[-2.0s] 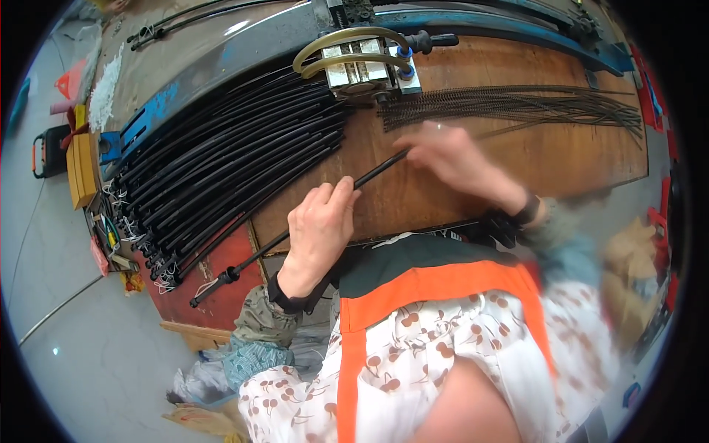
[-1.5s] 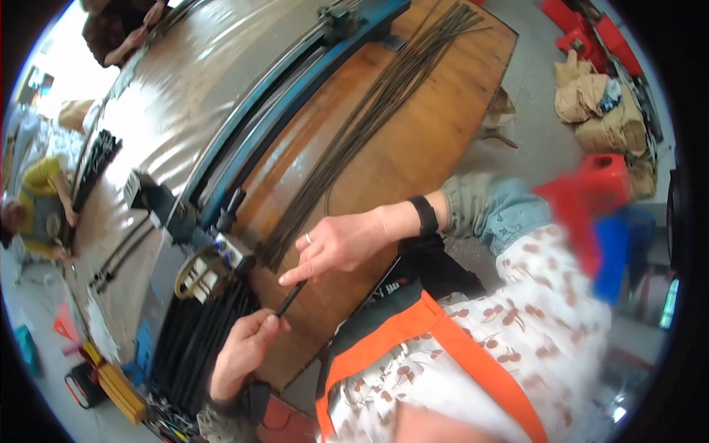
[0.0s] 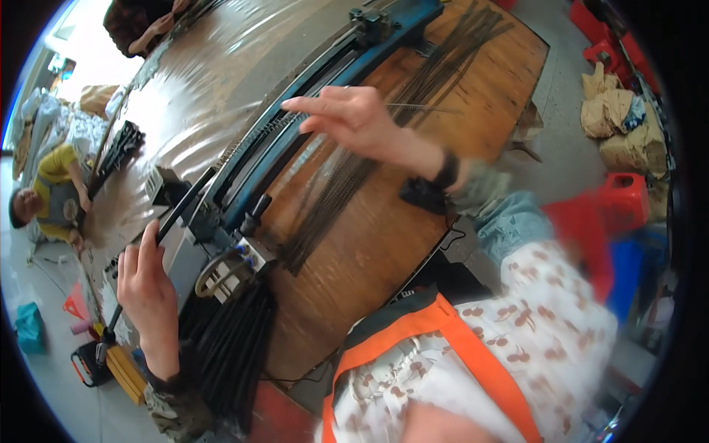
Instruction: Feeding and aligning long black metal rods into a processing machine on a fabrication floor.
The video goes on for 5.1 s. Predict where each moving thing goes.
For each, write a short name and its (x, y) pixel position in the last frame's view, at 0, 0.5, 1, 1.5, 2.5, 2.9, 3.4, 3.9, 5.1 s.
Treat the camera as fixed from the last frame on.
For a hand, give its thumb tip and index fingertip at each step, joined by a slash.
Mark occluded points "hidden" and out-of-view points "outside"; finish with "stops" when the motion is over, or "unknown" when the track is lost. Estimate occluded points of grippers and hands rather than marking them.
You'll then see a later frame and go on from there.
long black rod: (142, 261) (105, 331) (142, 357) (152, 296) (168, 274) (169, 272) (167, 276) (168, 269) hidden
long thin coil spring: (316, 106) (188, 117) (125, 161) hidden hidden hidden hidden hidden hidden
left hand: (166, 252)/(165, 220) (104, 320)/(93, 311) (139, 349)/(128, 340) (170, 267)/(164, 260) (188, 231)/(185, 237) (180, 245)/(179, 252) (188, 233)/(184, 242) (187, 232)/(184, 240) (283, 342)/(273, 343)
right hand: (296, 142)/(275, 116) (216, 168)/(212, 162) (177, 238)/(179, 230) (344, 35)/(338, 32) (320, 147)/(302, 137) (290, 186)/(267, 170) (291, 176)/(279, 162) (309, 160)/(300, 149) (336, 267)/(331, 260)

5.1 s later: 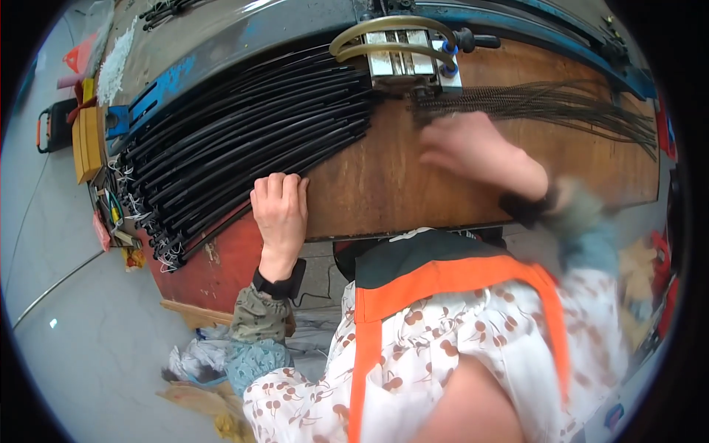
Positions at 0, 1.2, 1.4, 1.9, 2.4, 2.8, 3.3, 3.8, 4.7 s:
long black rod: (271, 190) (304, 14) (303, 2) (247, 4) (97, 70) (130, 130) (204, 54) (242, 36) (250, 33)
long thin coil spring: hidden (519, 58) (537, 57) (534, 31) outside outside hidden hidden hidden
left hand: (307, 183)/(298, 178) (358, 16)/outside outside (305, 1)/outside (107, 42)/(98, 24) (126, 123)/(116, 101) (236, 32)/(241, 16) (328, 0)/(318, 5) (316, 5)/(302, 10)
right hand: (435, 150)/(437, 141) (511, 48)/(524, 28) (495, 41)/(508, 12) (503, 38)/(516, 12) outside (317, 2)/outside (585, 25)/(584, 22) (581, 30)/(582, 29) (476, 64)/(470, 45)

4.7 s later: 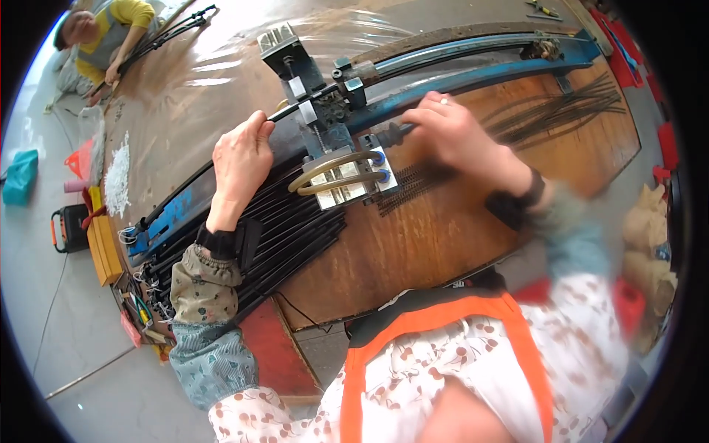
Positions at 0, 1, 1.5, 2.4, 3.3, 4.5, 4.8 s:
long black rod: (224, 155) (201, 121) (191, 106) stops
long black rod: hidden (273, 286) (325, 282) (300, 141) (311, 68) (133, 244) (148, 239)
long thin coil spring: hidden hidden hidden (503, 105) (532, 100) (290, 10) hidden
left hand: (269, 122)/(260, 130) (302, 267)/(290, 267) (361, 259)/(353, 252) (337, 141)/(372, 103) (366, 82)/(404, 57) (133, 237)/(123, 226) (147, 234)/(138, 224)
right hand: (421, 130)/(410, 117) (411, 202)/(412, 200) (416, 219)/(404, 208) (486, 111)/(496, 73) (522, 109)/(518, 81) (272, 99)/(274, 91) (262, 121)/(264, 113)

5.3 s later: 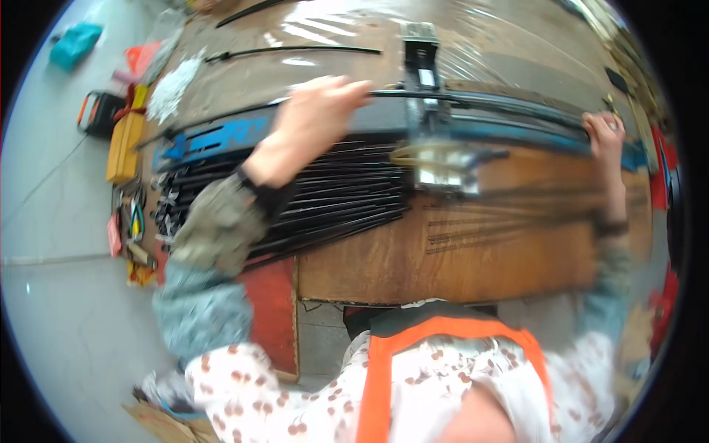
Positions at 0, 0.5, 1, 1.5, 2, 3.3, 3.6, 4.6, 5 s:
long black rod: (290, 101) (308, 102) (324, 103) (331, 101) (317, 84) stops
long black rod: hidden hidden hidden hidden hidden (368, 278) (361, 281) (350, 287) (351, 286)
left hand: (354, 99)/(351, 94) (390, 97)/(376, 98) (382, 95)/(368, 97) (380, 93)/(370, 93) (345, 184)/(335, 168) (385, 274)/(390, 258) (386, 276)/(390, 260) (384, 257)/(382, 248) (365, 245)/(355, 243)
right hand: (586, 121)/(584, 117) (587, 129)/(586, 123) (526, 172)/(527, 153) (497, 163)/(496, 147) (462, 247)/(458, 237) (465, 242)/(468, 236) (460, 250)/(462, 245) (455, 238)/(450, 229) (443, 239)/(440, 228)

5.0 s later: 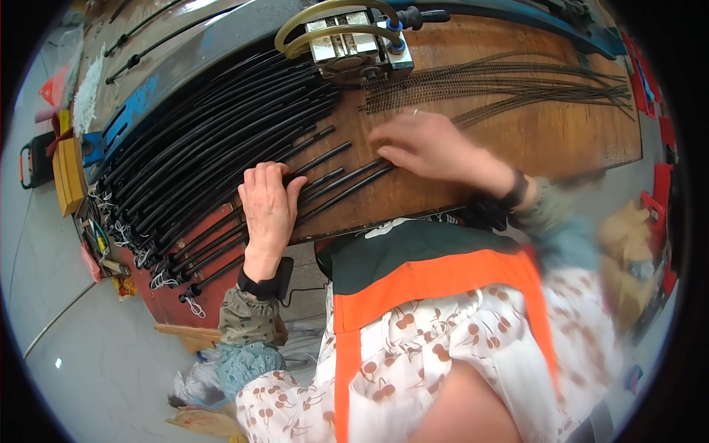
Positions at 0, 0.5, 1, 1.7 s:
long black rod: (255, 220) (274, 210) (270, 215) (259, 225)
long black rod: (253, 202) (274, 203) (274, 203) (267, 186)
left hand: (298, 176)/(286, 176) (328, 176)/(314, 178) (335, 175)/(326, 178) (318, 193)/(305, 195)
right hand: (388, 148)/(381, 135) (389, 161)/(387, 143) (407, 156)/(382, 144) (394, 126)/(392, 114)

